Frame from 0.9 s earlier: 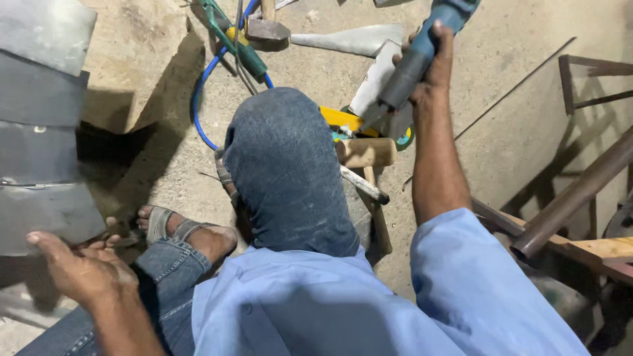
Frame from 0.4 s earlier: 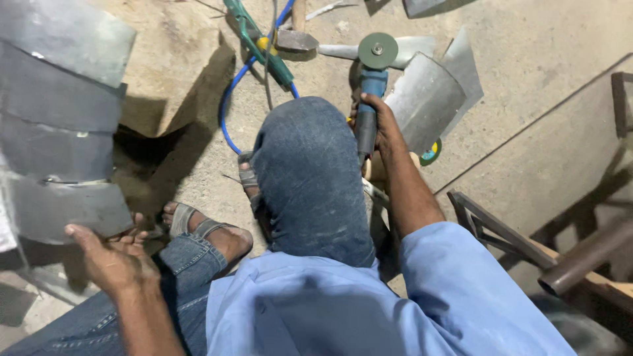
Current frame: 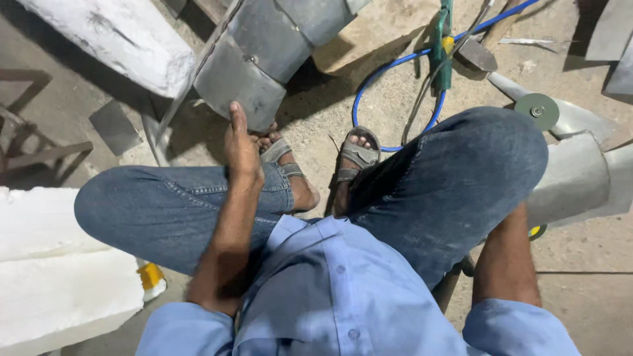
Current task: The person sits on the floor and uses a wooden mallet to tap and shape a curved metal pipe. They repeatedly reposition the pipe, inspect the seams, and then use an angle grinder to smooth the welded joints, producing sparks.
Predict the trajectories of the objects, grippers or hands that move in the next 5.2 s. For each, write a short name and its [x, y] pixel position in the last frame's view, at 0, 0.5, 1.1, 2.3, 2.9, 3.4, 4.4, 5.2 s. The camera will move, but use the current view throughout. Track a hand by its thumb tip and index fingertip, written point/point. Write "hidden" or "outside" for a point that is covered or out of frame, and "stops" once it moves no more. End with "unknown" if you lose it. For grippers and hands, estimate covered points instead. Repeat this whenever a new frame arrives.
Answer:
curved welded sheet-metal piece: [287, 25] [297, 19] [288, 38] [279, 55] [278, 51] [277, 52] outside outside
blue angle grinder with green disc: [532, 114] [535, 102] [485, 116] [485, 116] [485, 116] [485, 116] [485, 116] hidden
left hand: [232, 106]/[260, 111] [234, 97]/[246, 85] [238, 98]/[252, 86] [230, 112]/[250, 102] [233, 110]/[253, 101] [230, 105]/[248, 97] [280, 96]/[275, 84] [279, 96]/[271, 83]
right hand: [495, 120]/[481, 124] [475, 126]/[462, 131] [545, 43]/[563, 16] unknown

